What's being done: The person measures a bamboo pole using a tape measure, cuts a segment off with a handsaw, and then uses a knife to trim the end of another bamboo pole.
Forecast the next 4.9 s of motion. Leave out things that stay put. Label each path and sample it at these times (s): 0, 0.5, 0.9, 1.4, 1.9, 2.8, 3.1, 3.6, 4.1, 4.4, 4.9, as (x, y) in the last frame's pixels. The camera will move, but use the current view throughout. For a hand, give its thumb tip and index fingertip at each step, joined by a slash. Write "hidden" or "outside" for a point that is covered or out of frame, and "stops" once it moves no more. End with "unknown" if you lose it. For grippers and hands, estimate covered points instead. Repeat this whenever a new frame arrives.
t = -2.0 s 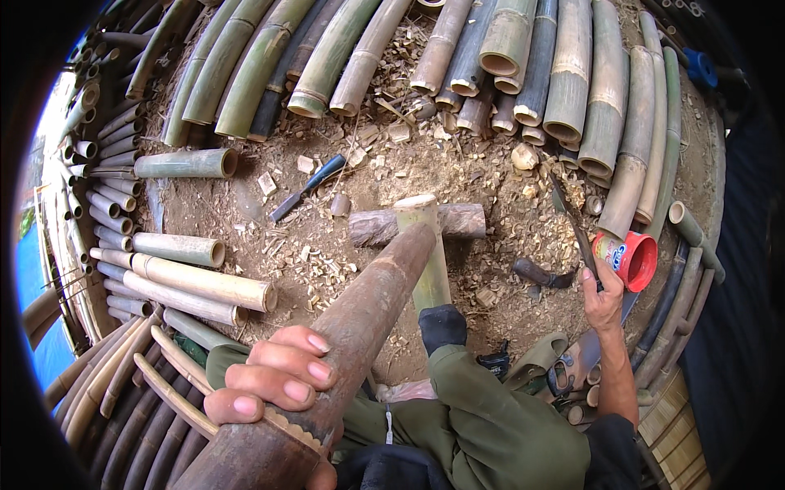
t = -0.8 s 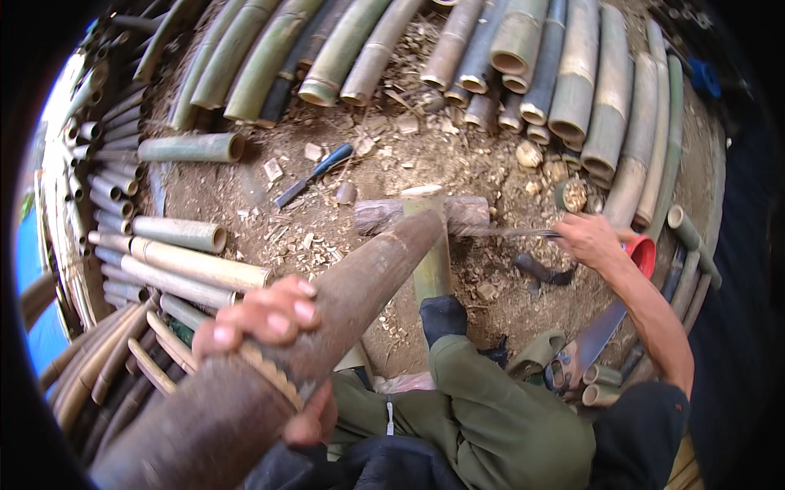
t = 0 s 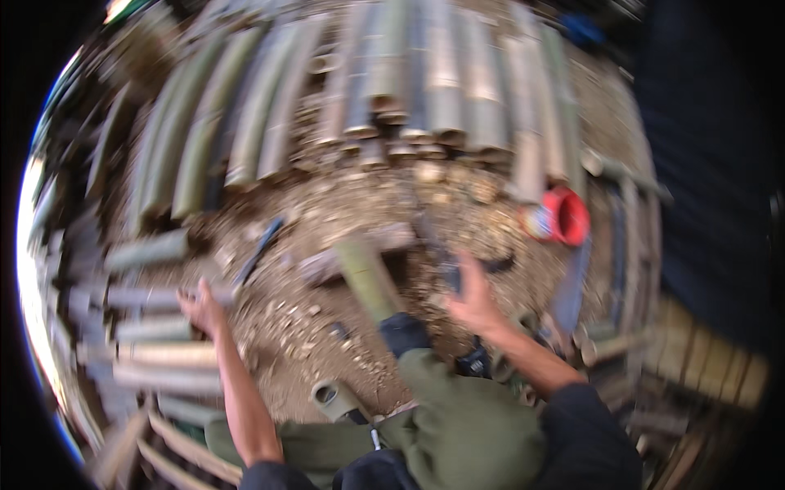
long-bladed knife: (439, 251) (233, 223) (224, 233) (262, 232) (296, 262) (300, 265) (304, 263) (307, 266) (300, 271) (298, 235) (325, 315)
thick pale bamboo segment: hidden (479, 420) (472, 409) (495, 347) (454, 285) (378, 234) (443, 140) (401, 188) (375, 252) (438, 182) (423, 207)
left hand: (202, 279)/(178, 290) (233, 259)/(245, 261) (236, 257)/(237, 267) (268, 272)/(261, 268) (279, 276)/(260, 282) (291, 276)/(272, 283) (292, 275)/(276, 282) (297, 277)/(278, 287) (293, 282)/(268, 297) (288, 237)/(252, 238) (301, 337)/(293, 326)
right hand: (449, 294)/(457, 248) (542, 374)/(556, 365) (462, 431)/(478, 417) (514, 376)/(518, 342) (480, 323)/(490, 274) (410, 254)/(394, 188) (405, 179)/(413, 121) (408, 165)/(433, 111) (413, 283)/(403, 225) (447, 206)/(435, 183) (439, 265)/(442, 195)

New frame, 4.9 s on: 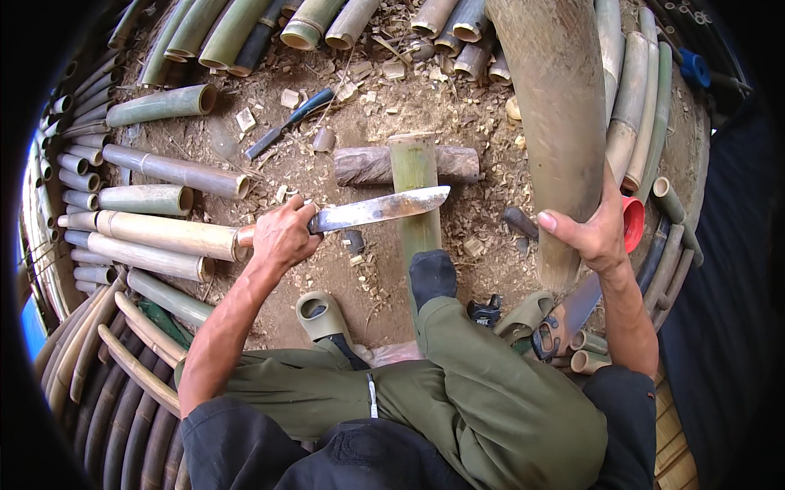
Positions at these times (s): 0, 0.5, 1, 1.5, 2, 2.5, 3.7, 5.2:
long-bladed knife: (350, 216) (347, 210) (346, 203) (346, 197) (344, 196) (338, 191) (342, 144) (341, 155)
thick pale bamboo segment: (567, 141) (550, 149) (445, 306) (498, 206) (429, 352) (493, 190) (615, 178) (459, 160)
left hand: (312, 235)/(307, 219) (308, 229)/(303, 217) (303, 214)/(300, 211) (299, 209)/(300, 207) (296, 204)/(297, 201) (294, 203)/(295, 199) (317, 151)/(276, 157) (322, 166)/(276, 177)
right hand: (543, 217)/(565, 138) (537, 226)/(558, 142) (487, 257)/(458, 250) (529, 231)/(499, 182) (471, 314)/(444, 293) (516, 216)/(499, 174) (597, 255)/(596, 202) (462, 198)/(474, 130)

